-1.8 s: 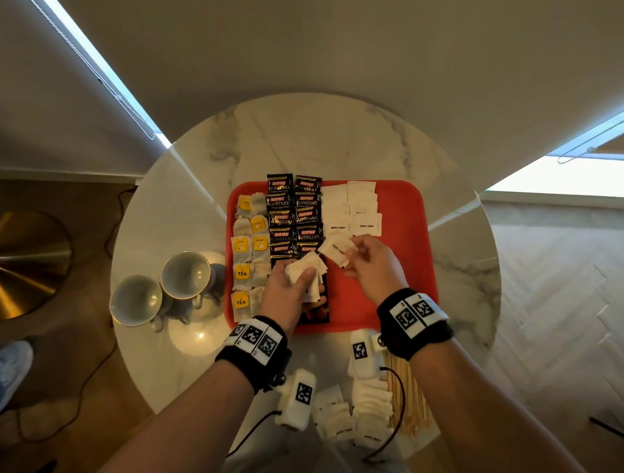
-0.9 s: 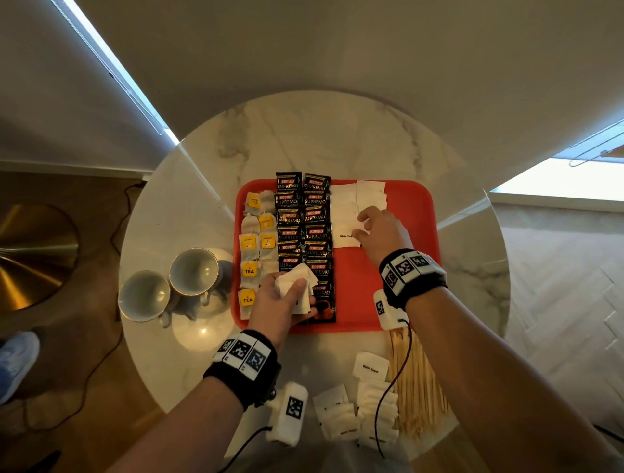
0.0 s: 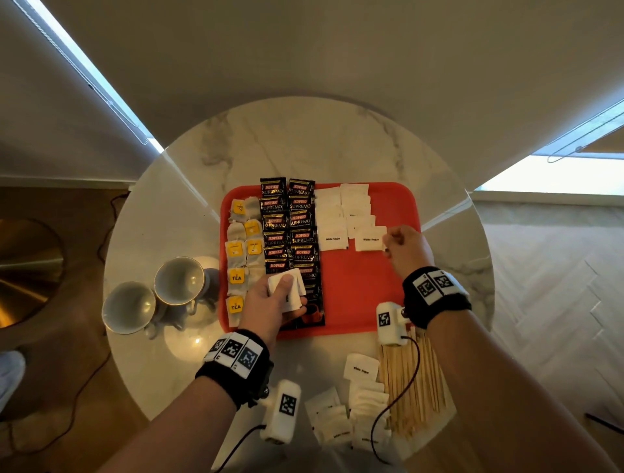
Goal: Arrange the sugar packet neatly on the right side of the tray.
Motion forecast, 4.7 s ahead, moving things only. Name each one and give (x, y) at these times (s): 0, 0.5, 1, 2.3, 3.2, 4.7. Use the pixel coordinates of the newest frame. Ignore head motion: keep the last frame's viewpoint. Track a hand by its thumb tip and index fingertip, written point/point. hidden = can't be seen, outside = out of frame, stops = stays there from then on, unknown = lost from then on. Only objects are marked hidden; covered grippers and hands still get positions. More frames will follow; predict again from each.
white sugar packet: hidden hidden (322, 270) (336, 250) stops
stack of white sugar packets: (288, 289) (296, 283) (302, 274) (332, 272) (366, 250) (366, 250)
stack of white sugar packets: (363, 375) (363, 375) (363, 375) (363, 375) (363, 375) (330, 372)
left hand: (288, 276)/(291, 275) (289, 282)/(296, 277) (310, 272)/(307, 267) (326, 268)/(322, 264) (347, 286)/(347, 271) (318, 325)/(323, 324)
right hand: (387, 235)/(385, 234) (374, 231)/(379, 234) (313, 282)/(320, 270) (339, 269)/(341, 268) (367, 267)/(379, 263) (331, 333)/(323, 327)

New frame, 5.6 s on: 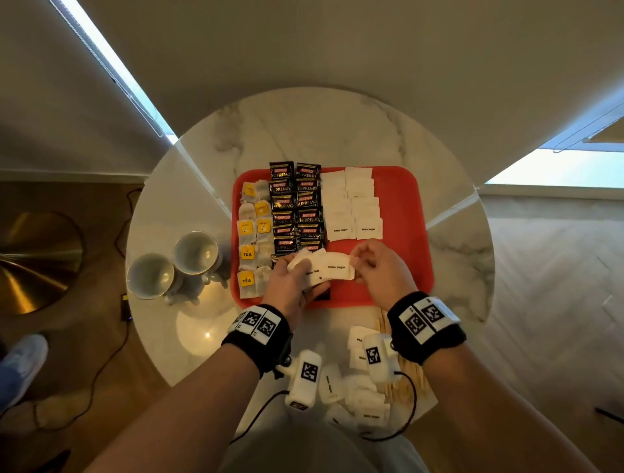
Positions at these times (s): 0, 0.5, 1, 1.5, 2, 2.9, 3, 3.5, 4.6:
stack of white sugar packets: (308, 267) (293, 263) (310, 258) (316, 256) (301, 265) (302, 269) (300, 269) (301, 262) (300, 259)
white sugar packet: (337, 266) (344, 240) (340, 237) (340, 237) (340, 237) (340, 237) (340, 237) (340, 237) hidden
white sugar packet: hidden hidden (321, 254) (346, 254) (373, 238) stops
white sugar packet: hidden hidden hidden hidden hidden hidden hidden (318, 256) (340, 245)
left hand: (309, 263)/(306, 256) (289, 258)/(285, 251) (309, 249)/(304, 246) (316, 248)/(311, 246) (299, 255)/(294, 255) (301, 263)/(296, 260) (299, 264)/(295, 261) (306, 261)/(299, 253) (310, 254)/(304, 254)
right hand: (355, 259)/(352, 260) (359, 232)/(356, 232) (328, 253)/(337, 252) (358, 251)/(359, 249) (386, 238)/(387, 231) (343, 241)/(360, 238) (341, 240)/(360, 238) (320, 255)/(329, 256) (330, 260)/(336, 259)

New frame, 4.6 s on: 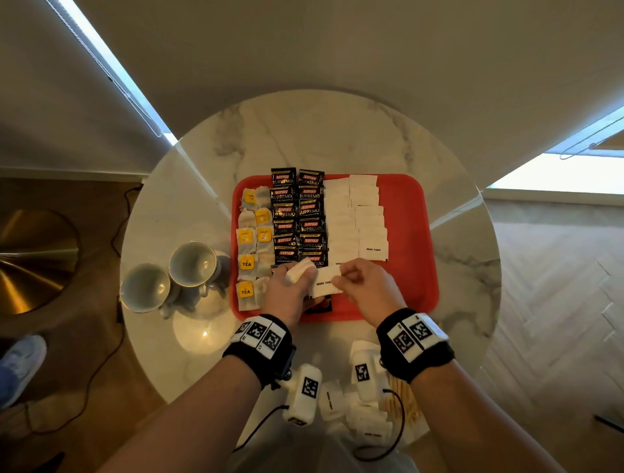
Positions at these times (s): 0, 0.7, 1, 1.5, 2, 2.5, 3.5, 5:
stack of white sugar packets: (301, 272) (311, 282) (328, 287) (313, 295) (360, 288) (375, 274) stops
white sugar packet: (327, 281) (374, 261) (376, 258) (376, 258) (376, 258) hidden hidden hidden
white sugar packet: hidden hidden (338, 282) (344, 273) stops
stack of white sugar packets: (366, 364) (366, 364) (366, 364) (366, 364) (366, 364) (366, 364) (362, 378) (319, 297)
left hand: (312, 267)/(306, 267) (307, 280)/(308, 272) (334, 278)/(326, 282) (308, 284)/(307, 284) (351, 271)/(352, 271) (346, 272)/(355, 250) (318, 381)/(327, 358) (327, 295)/(320, 288)
right hand: (333, 274)/(339, 273) (385, 256)/(394, 256) (340, 280)/(346, 277) (358, 267)/(357, 264) (366, 281)/(367, 278) (374, 271)/(392, 259) (362, 373)/(360, 348) (364, 292)/(365, 286)

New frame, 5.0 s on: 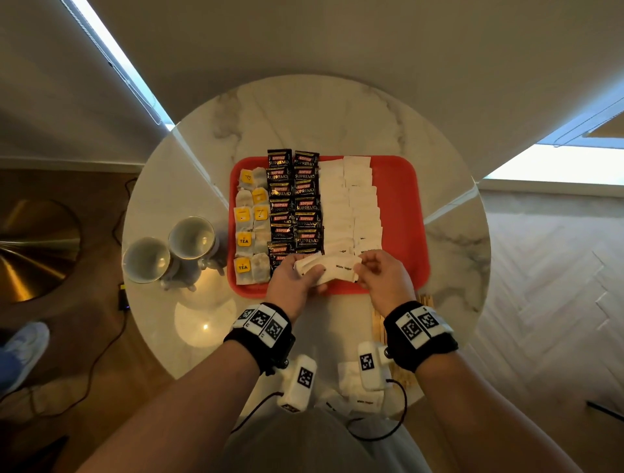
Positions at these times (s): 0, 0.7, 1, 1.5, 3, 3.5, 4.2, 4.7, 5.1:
stack of white sugar packets: (313, 268) (308, 264) (311, 265) (313, 274) (342, 272) stops
white sugar packet: hidden (319, 265) (340, 267) (371, 261) (372, 262) (372, 262) (372, 262) (372, 262) hidden
stack of white sugar packets: (361, 392) (361, 392) (361, 392) (361, 392) (361, 392) (351, 391) (338, 335) (329, 292) (314, 276)
white sugar packet: (333, 404) (333, 404) (333, 404) (333, 404) (333, 404) (322, 384) (310, 312) hidden hidden
left hand: (321, 267)/(314, 262) (307, 264)/(304, 259) (315, 262)/(315, 261) (308, 264)/(308, 265) (340, 380)/(332, 363) (320, 370)/(325, 351) (300, 300)/(302, 295) (325, 279)/(326, 278) (313, 269)/(310, 267)
right hand: (357, 266)/(357, 260) (348, 246)/(355, 252) (355, 263)/(354, 258) (384, 255)/(386, 253) (350, 359)/(350, 341) (351, 397)/(346, 363) (339, 340)/(342, 322) (334, 297)/(345, 281) (382, 266)/(381, 261)

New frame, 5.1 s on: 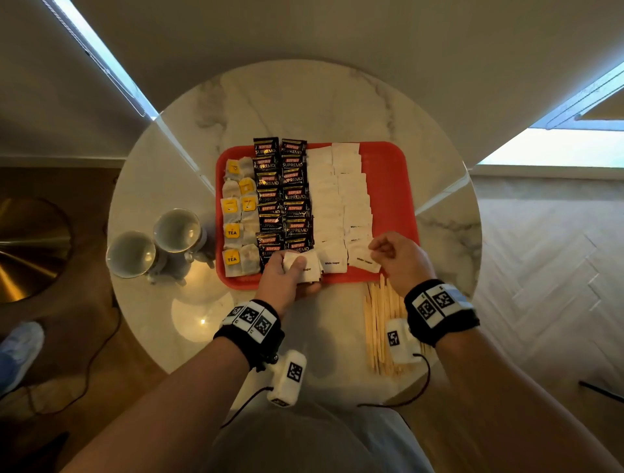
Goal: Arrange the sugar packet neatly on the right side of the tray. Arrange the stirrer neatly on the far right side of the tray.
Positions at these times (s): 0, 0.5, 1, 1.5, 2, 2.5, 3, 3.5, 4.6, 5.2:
stack of white sugar packets: (304, 266) (305, 265) (306, 262) (305, 265) (312, 258) (333, 262) (333, 262) (335, 265) (330, 271) (330, 271)
white sugar packet: hidden hidden (334, 262) (360, 262) hidden hidden hidden hidden hidden hidden
white sugar packet: hidden hidden hidden hidden (337, 261) (359, 263) (357, 262) (358, 264) stops
left hand: (302, 259)/(300, 257) (303, 255)/(300, 254) (316, 256)/(314, 255) (298, 257)/(296, 256) (320, 249)/(318, 250) (330, 260)/(327, 246) (330, 266)/(343, 239) (327, 268)/(335, 250) (340, 237)/(336, 213) (346, 239)/(354, 215)
right hand: (372, 253)/(370, 249) (362, 239)/(370, 237) (344, 256)/(348, 254) (370, 256)/(375, 255) (348, 256)/(348, 251) (370, 260)/(378, 250) (361, 259)/(356, 235) (360, 265)/(358, 241) (358, 222)/(369, 211) (372, 229)/(384, 218)

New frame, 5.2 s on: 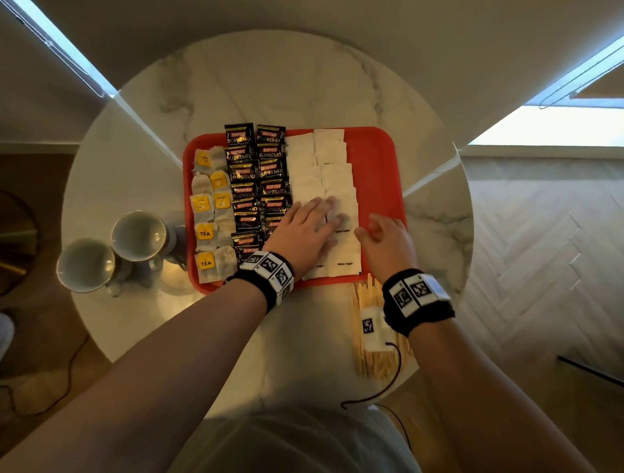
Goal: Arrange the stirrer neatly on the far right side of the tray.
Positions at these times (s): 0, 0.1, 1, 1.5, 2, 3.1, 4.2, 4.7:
pile of wooden stirrers: (375, 330) (375, 330) (309, 349) (315, 367) (320, 364) (317, 372) stops
bunch of wooden stirrers: hidden hidden hidden (291, 322) (290, 316) (318, 272) (323, 292) (280, 265)
white paper napkin: (380, 386) (380, 386) (316, 419) (323, 469) stops
left hand: (331, 237)/(339, 211) (328, 242)/(341, 220) (306, 350)/(291, 323) (292, 345)/(285, 333) (284, 330)/(291, 322) (324, 306)/(325, 281) (334, 303)/(329, 273) (305, 246)/(297, 252)
right hand: (359, 226)/(372, 213) (368, 244)/(378, 231) (306, 339)/(318, 338) (326, 348)/(341, 344) (333, 355)/(338, 343) (302, 284)/(310, 270) (309, 253)/(312, 263) (328, 259)/(319, 255)

